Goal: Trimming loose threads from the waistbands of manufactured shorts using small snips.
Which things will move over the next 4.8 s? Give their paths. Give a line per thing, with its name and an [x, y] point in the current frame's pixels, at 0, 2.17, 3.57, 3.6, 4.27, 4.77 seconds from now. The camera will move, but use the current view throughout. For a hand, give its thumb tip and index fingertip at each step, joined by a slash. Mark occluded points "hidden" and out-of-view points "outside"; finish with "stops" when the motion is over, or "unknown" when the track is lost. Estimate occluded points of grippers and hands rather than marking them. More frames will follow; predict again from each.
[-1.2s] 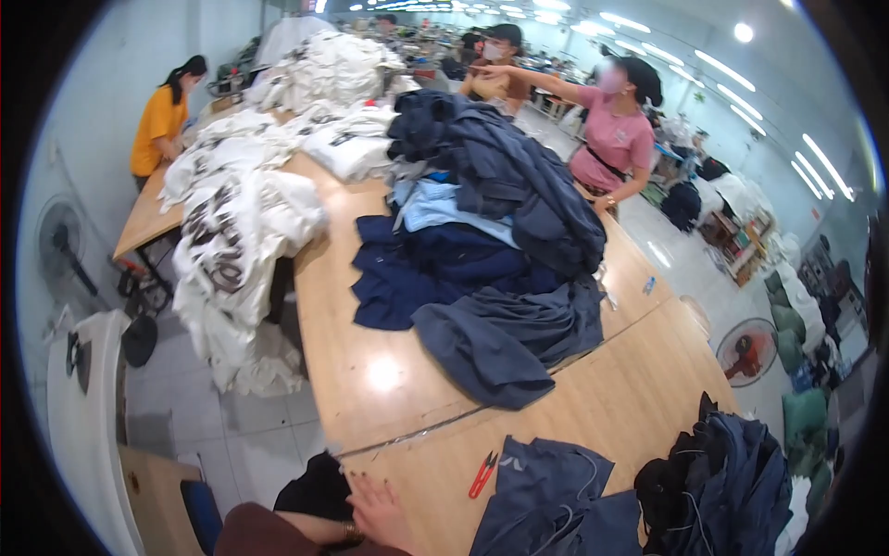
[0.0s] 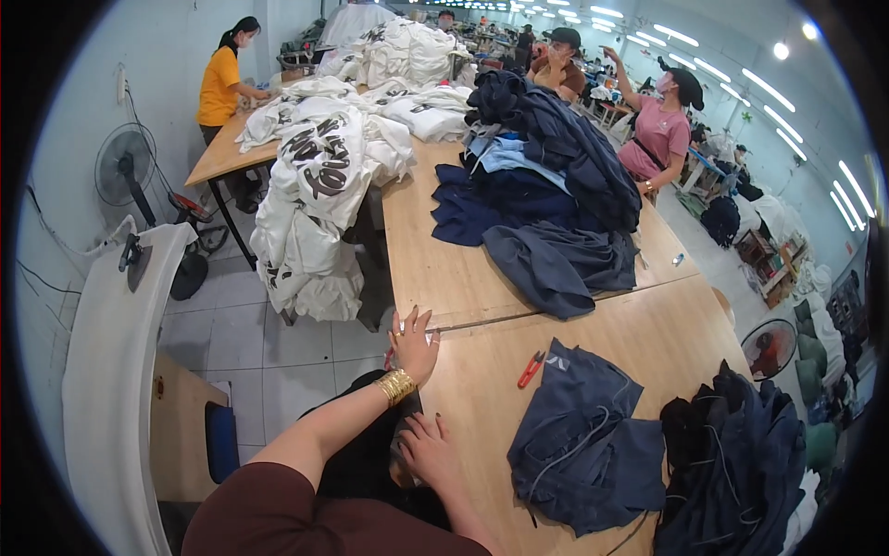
red thread snips: [531, 370] [531, 370] [531, 365] [531, 368] [522, 370] [470, 488]
left hand: [435, 335]/[427, 313] [459, 348]/[472, 331] [459, 345]/[473, 328] stops
right hand: [403, 444]/[404, 432] [425, 466]/[436, 455] [516, 377]/[538, 367] [516, 375]/[540, 366] [521, 379]/[527, 376] [472, 493]/[480, 481]

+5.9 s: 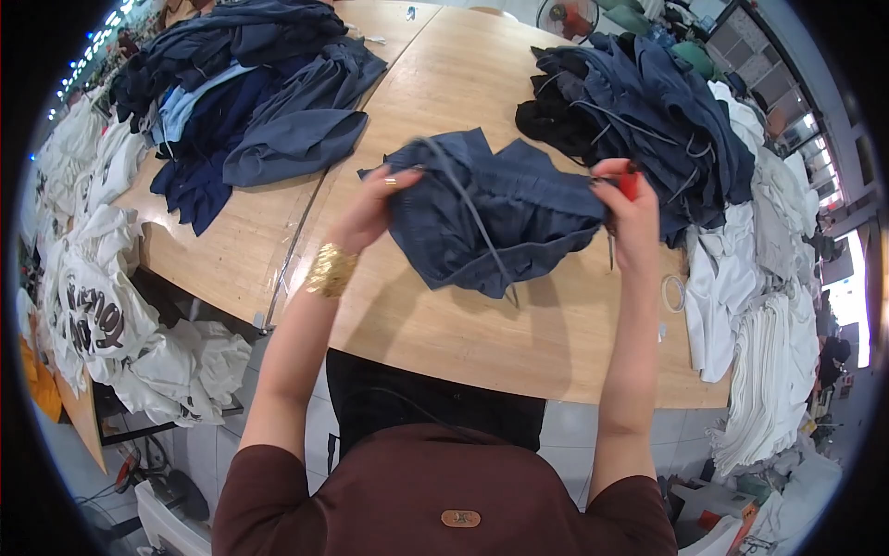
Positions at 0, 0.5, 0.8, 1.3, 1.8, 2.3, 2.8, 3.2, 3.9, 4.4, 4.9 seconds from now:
red thread snips: [628, 182] [619, 172] [603, 146] [496, 153] [485, 252] [463, 257] [473, 266] [482, 267] [472, 268] [477, 258] [472, 257]
blue-grey drawstring shorts: [489, 215] [448, 260] [442, 260] [433, 257] [423, 251] stops
left hand: [415, 171]/[425, 163] [405, 231]/[413, 158] [444, 203]/[466, 191] [415, 247]/[425, 234] [394, 242]/[403, 234] unknown
right hand: [595, 185]/[598, 173] [573, 189]/[577, 177] [548, 167]/[550, 154] [474, 159]/[476, 145] [458, 255]/[469, 239] [440, 257]/[456, 241] [451, 264]/[465, 252] [452, 264]/[467, 254] [450, 267]/[466, 253] [452, 257]/[465, 242] [448, 253]/[461, 239]

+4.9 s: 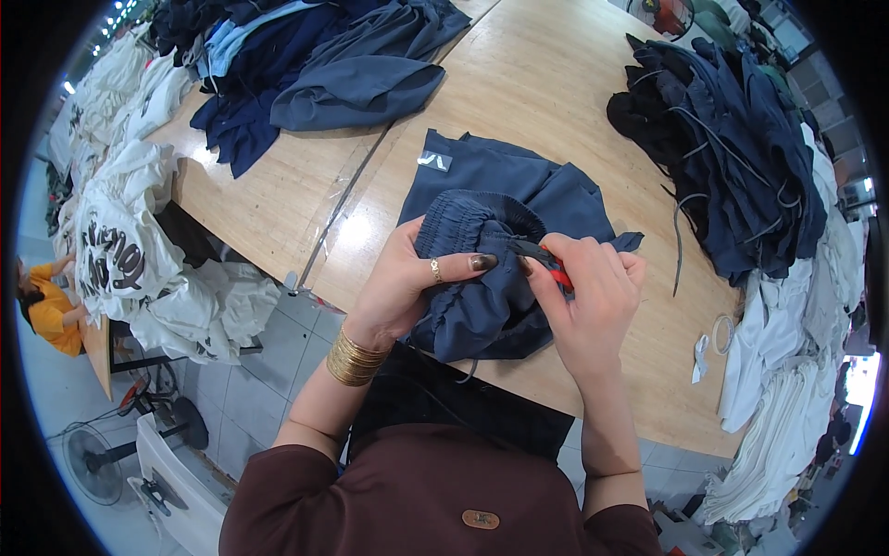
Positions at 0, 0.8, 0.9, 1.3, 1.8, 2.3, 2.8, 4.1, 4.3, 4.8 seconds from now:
red thread snips: [550, 267] [545, 266] [547, 267] [551, 272] [554, 269] [560, 273] [559, 272] [555, 247] [609, 224] [518, 269]
blue-grey drawstring shorts: [500, 242] [498, 240] [500, 239] [500, 238] [499, 238] [502, 238] [500, 240] [477, 247] stops
left hand: [481, 261]/[481, 227] [484, 258]/[484, 227] [482, 258]/[482, 227] [484, 258]/[484, 227] [480, 261]/[481, 228] [480, 252]/[480, 223] [481, 259]/[481, 226] [460, 274]/[460, 239] [446, 271]/[449, 231] [402, 264]/[417, 245]
right hand: [529, 261]/[548, 250] [524, 264]/[546, 253] [525, 262]/[546, 252] [530, 266]/[548, 255] [523, 262]/[541, 253] [533, 266]/[553, 256] [531, 265]/[550, 257] [517, 236]/[528, 231] [559, 215]/[574, 186] [515, 273]/[512, 246]

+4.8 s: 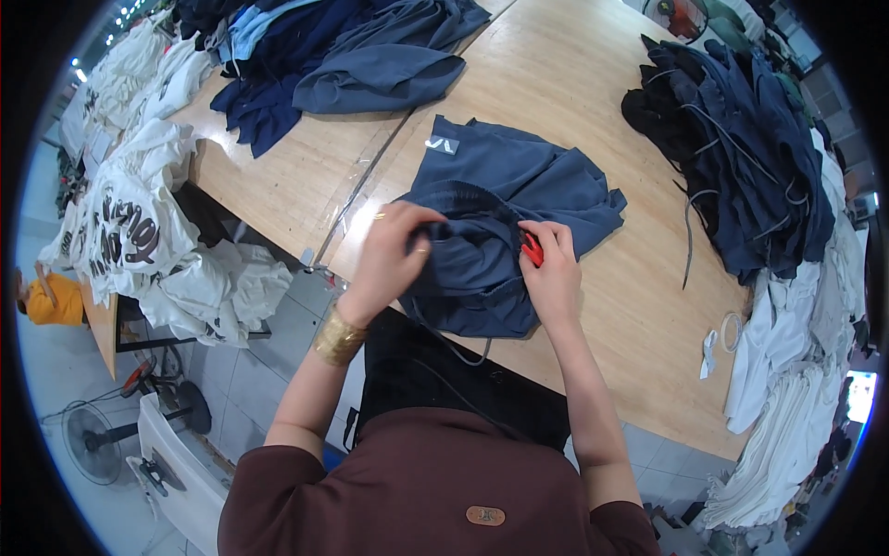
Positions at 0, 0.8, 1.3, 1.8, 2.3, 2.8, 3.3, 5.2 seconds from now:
red thread snips: [532, 249] [502, 246] [540, 198] [606, 200] [578, 238] [568, 256] [565, 265] [511, 283]
blue-grey drawstring shorts: [497, 225] [485, 218] [463, 218] [476, 226] [463, 234] [458, 235] [458, 237] [546, 228]
left hand: [419, 238]/[435, 220] [466, 261]/[448, 240] [496, 220]/[491, 208] [511, 244]/[509, 221] [518, 255]/[517, 234] [510, 269]/[507, 257] [511, 271]/[505, 261] [468, 219]/[482, 229]
right hand: [529, 253]/[527, 226] [495, 244]/[491, 233] [520, 192]/[515, 204] [577, 206]/[574, 196] [557, 247]/[559, 241] [544, 260]/[541, 251] [542, 265]/[548, 263] [504, 282]/[513, 234]

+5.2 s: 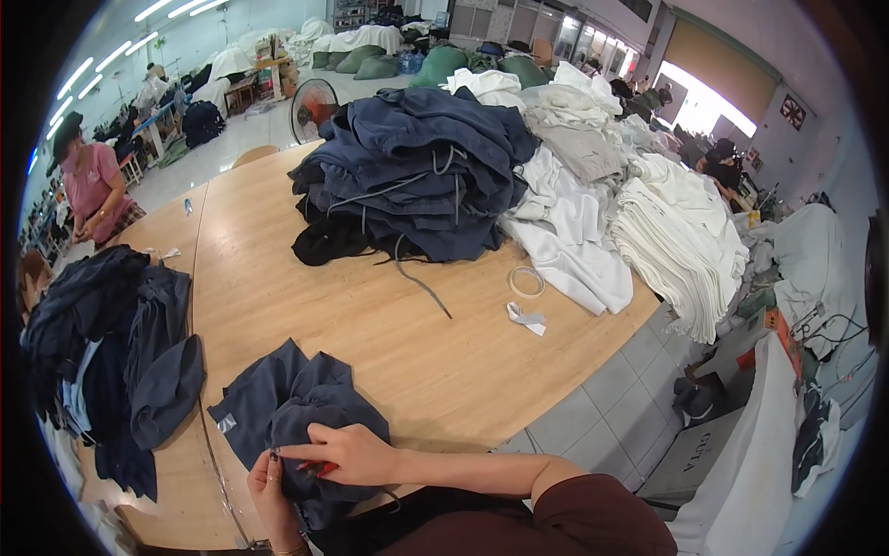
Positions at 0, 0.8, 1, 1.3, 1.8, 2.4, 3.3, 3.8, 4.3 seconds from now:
red thread snips: [318, 468] [309, 474] [309, 470] [309, 472] [307, 475] [329, 439] [325, 420] [330, 425] [318, 411]
blue-grey drawstring shorts: [306, 417] [296, 425] [297, 424] [295, 425] [284, 430] [273, 456] stops
left hand: [269, 456]/[282, 452] [266, 462]/[277, 453] [265, 460]/[276, 451] [266, 463]/[276, 452] [265, 468]/[272, 455] [285, 454]/[295, 440] [259, 464]/[264, 449] [267, 471]/[275, 456] [281, 468]/[285, 447]
right hand: [318, 470]/[285, 447] [311, 472]/[273, 447] [310, 470]/[273, 445] [313, 475]/[273, 448] [310, 473]/[271, 448] [324, 444]/[290, 435] [317, 425]/[284, 406] [319, 437]/[288, 416] [308, 420]/[289, 413]

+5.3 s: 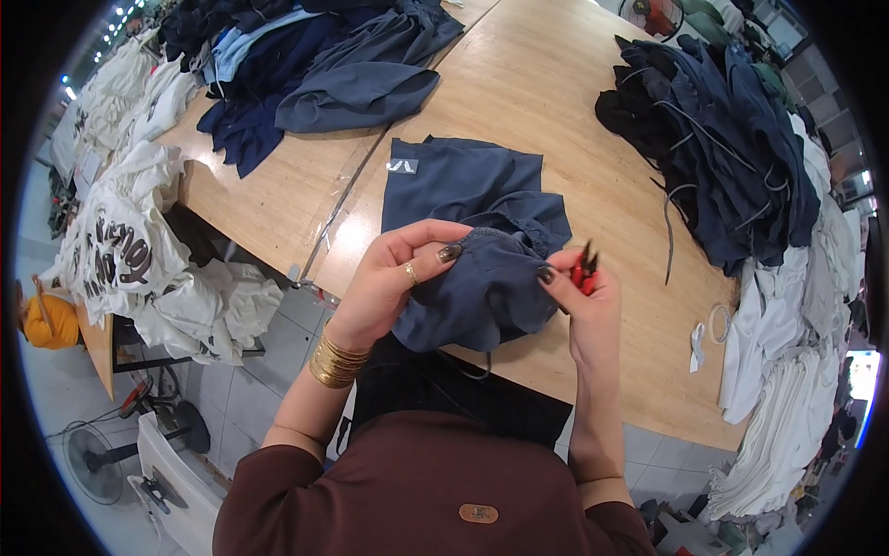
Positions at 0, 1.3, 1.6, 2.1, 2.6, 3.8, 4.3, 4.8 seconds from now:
red thread snips: [585, 270] [554, 266] [618, 265] [558, 310] [511, 267] [576, 313] [574, 300] [544, 298]
blue-grey drawstring shorts: [475, 243] [472, 245] [476, 254] [483, 233] [493, 229] [459, 249] stops
left hand: [447, 252]/[471, 228] [502, 282]/[509, 266] [508, 271]/[509, 277] [497, 255]/[505, 265] [474, 291]/[461, 282] [499, 316]/[488, 308] [507, 300]/[493, 288] [489, 280]/[492, 283]
right hand: [538, 274]/[545, 263] [521, 266]/[525, 265] [575, 252]/[578, 256] [531, 284]/[538, 262] [495, 276]/[504, 260] [536, 311]/[546, 314] [550, 294]/[561, 286] [521, 288]/[523, 278]

